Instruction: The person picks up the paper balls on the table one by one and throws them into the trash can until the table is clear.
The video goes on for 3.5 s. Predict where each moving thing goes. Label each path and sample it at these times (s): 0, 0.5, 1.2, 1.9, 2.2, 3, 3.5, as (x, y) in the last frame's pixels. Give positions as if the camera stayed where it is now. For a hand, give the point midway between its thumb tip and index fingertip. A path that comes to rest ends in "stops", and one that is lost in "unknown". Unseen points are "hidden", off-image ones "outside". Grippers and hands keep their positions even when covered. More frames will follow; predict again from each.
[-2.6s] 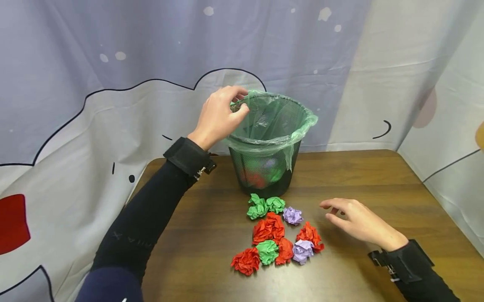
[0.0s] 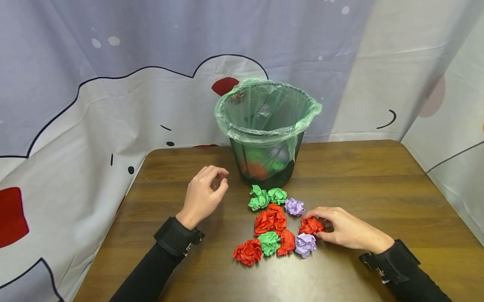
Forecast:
red crumpled paper ball: (312, 226) (316, 217) (327, 194) (336, 158) (335, 135) (311, 85) (285, 85)
left hand: (224, 177) (224, 180) (224, 183) (225, 188) (224, 189) (225, 191) (224, 194)
right hand: (306, 224) (311, 215) (322, 194) (332, 159) (330, 138) (308, 88) (282, 75)

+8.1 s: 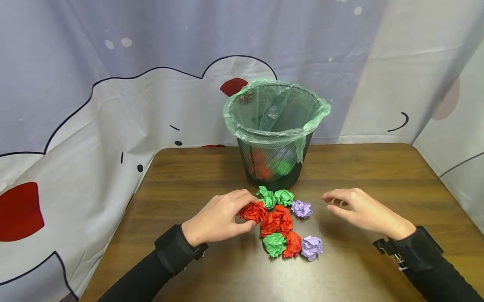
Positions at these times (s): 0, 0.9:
red crumpled paper ball: (253, 212) (246, 137)
left hand: (253, 212) (247, 139)

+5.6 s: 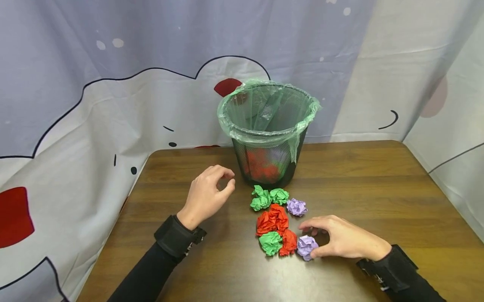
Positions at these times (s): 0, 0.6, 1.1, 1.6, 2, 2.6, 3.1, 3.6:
purple crumpled paper ball: (307, 247) (306, 243) (311, 235) (320, 218) (327, 193) (329, 151) (319, 112) (305, 93)
left hand: (230, 179) (232, 187) (232, 190) (233, 193) (234, 194) (234, 197) stops
right hand: (301, 239) (297, 242) (301, 233) (310, 216) (317, 192) (319, 152) (311, 113) (297, 96)

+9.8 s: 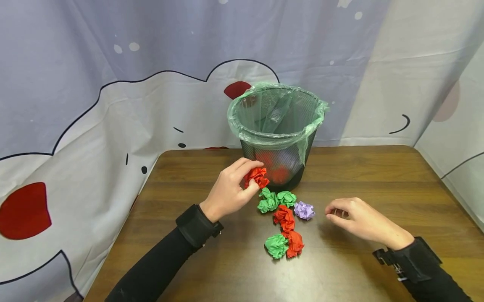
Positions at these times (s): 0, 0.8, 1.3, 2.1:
red crumpled paper ball: (256, 178) (252, 135) (254, 109) (264, 76)
left hand: (255, 173) (249, 129) (251, 104) (260, 72)

